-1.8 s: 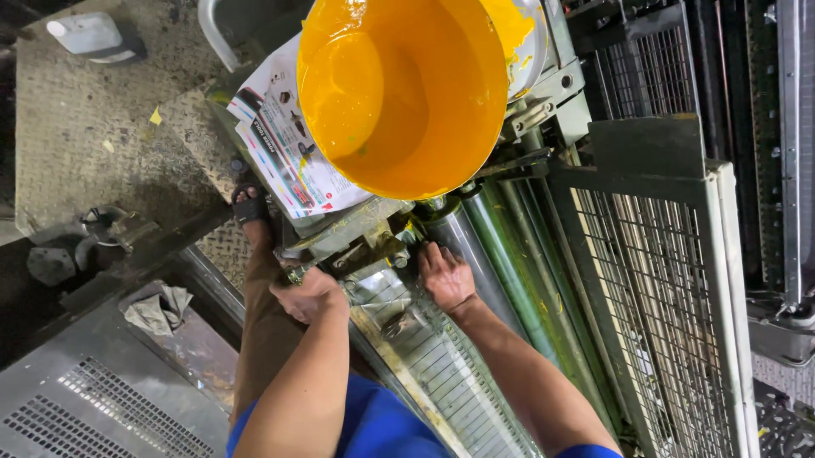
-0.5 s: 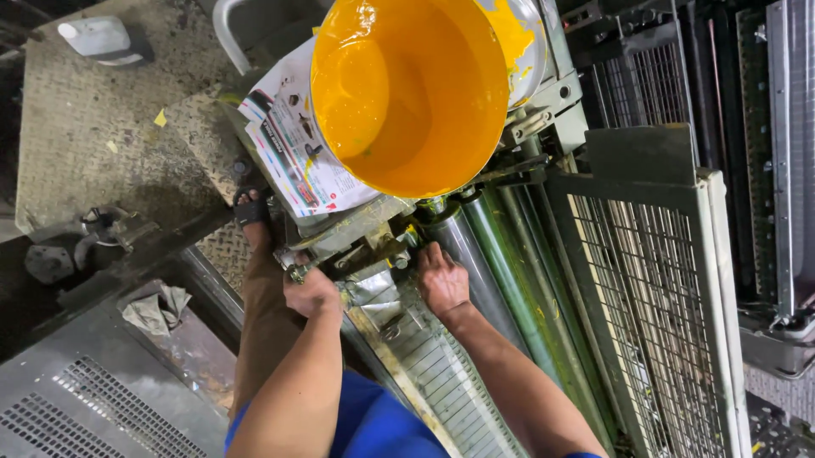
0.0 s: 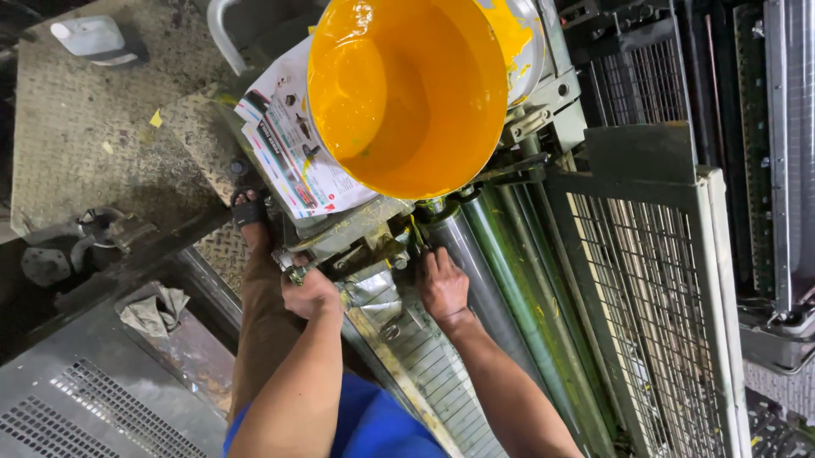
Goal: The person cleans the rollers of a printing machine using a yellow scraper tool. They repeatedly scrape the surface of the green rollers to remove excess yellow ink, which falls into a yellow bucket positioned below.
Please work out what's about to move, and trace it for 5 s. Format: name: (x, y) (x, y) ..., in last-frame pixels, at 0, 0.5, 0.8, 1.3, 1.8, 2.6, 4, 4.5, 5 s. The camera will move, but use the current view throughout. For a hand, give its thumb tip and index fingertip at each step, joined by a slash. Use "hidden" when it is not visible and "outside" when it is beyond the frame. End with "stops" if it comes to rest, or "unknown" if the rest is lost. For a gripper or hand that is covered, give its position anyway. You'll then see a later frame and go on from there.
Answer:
small ink-stained scraper: (418, 238) (477, 192) (480, 173) (487, 141) (511, 114) (465, 193) (413, 247) (448, 229) (459, 214)
metal crank handle: (295, 274) (297, 270) (291, 271) (289, 266) (289, 267) (286, 267) (284, 268) (287, 270) (279, 265)
right hand: (421, 265)/(425, 254) (475, 206)/(479, 213) (491, 136)/(483, 142) (490, 144)/(490, 151) (498, 144)/(501, 136) (469, 213)/(479, 205) (412, 258)/(416, 248) (449, 246)/(453, 244) (460, 232)/(465, 221)

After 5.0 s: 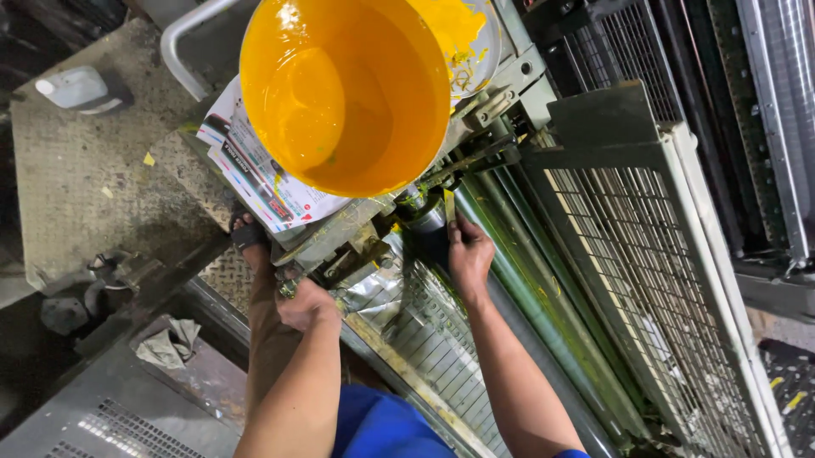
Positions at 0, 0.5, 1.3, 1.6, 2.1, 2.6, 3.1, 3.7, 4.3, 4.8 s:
small ink-stained scraper: (450, 207) (457, 213) (468, 213) (470, 210) (470, 216) (473, 209) (470, 205) (463, 212) (465, 208) (465, 214)
metal crank handle: (287, 289) (300, 280) (314, 266) (311, 288) (489, 143) (492, 164) (523, 151) (521, 153) (512, 172) (504, 190)
left hand: (299, 277)/(299, 288) (297, 277)/(303, 291) (306, 260)/(318, 263) (318, 275)/(322, 297) (489, 155)/(485, 136) (495, 147)/(499, 159) (531, 144)/(526, 163) (534, 145)/(526, 159) (522, 161)/(518, 174) (512, 180)/(512, 192)
right hand: (454, 225)/(457, 213) (461, 232)/(471, 212) (460, 237)/(476, 214) (460, 234)/(478, 207) (460, 237)/(473, 212) (468, 233)/(484, 209) (461, 231)/(477, 207) stops

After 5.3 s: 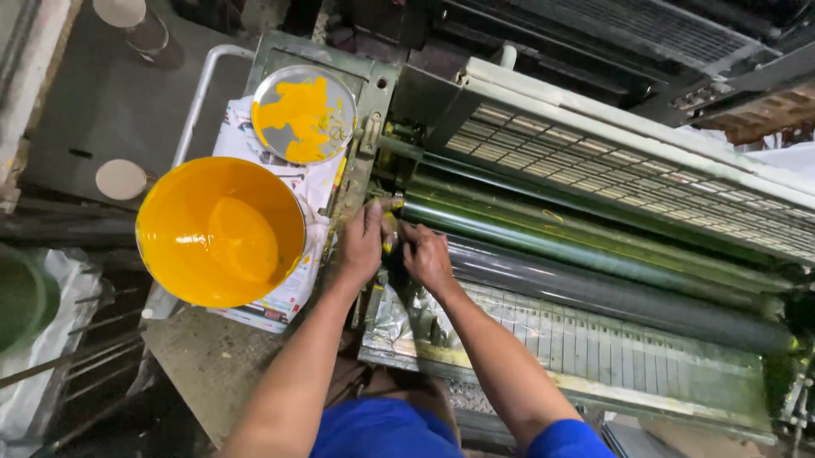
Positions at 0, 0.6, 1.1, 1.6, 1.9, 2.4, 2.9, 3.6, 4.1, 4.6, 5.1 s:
metal crank handle: (385, 204) (390, 202) (387, 197) (384, 200) (368, 266) (386, 209) (388, 208) (375, 252) (384, 210) (384, 212) (373, 243)
left hand: (375, 204)/(396, 204) (381, 197)/(400, 200) (378, 192)/(399, 194) (376, 201)/(396, 203) (362, 265)/(382, 262) (378, 209)/(396, 212) (383, 206)/(400, 210) (370, 252)/(385, 251) (380, 209)/(396, 211) (378, 209)/(395, 211) (365, 240)/(385, 243)

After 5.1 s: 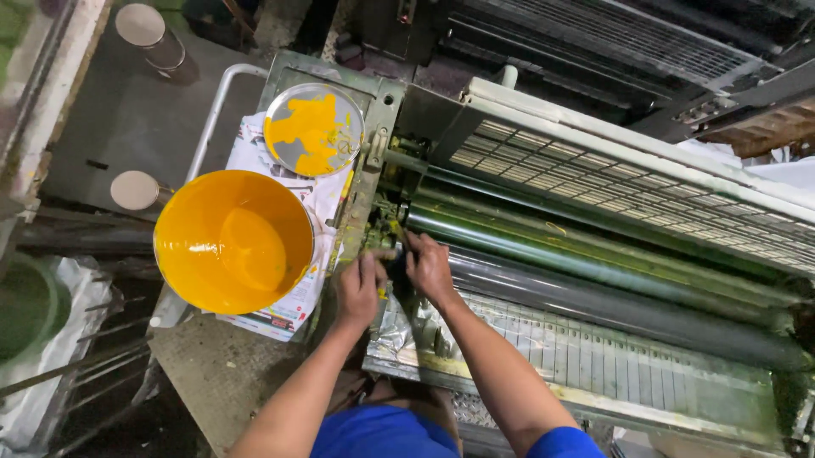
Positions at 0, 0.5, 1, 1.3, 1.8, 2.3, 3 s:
metal crank handle: (377, 254) (378, 280) (382, 276) (382, 257) (385, 240) (385, 235) (379, 273)
left hand: (369, 252)/(388, 254) (373, 280)/(388, 281) (381, 276)/(394, 279) (380, 258)/(395, 260) (379, 238)/(398, 244) (379, 239)/(399, 244) (371, 268)/(390, 271)

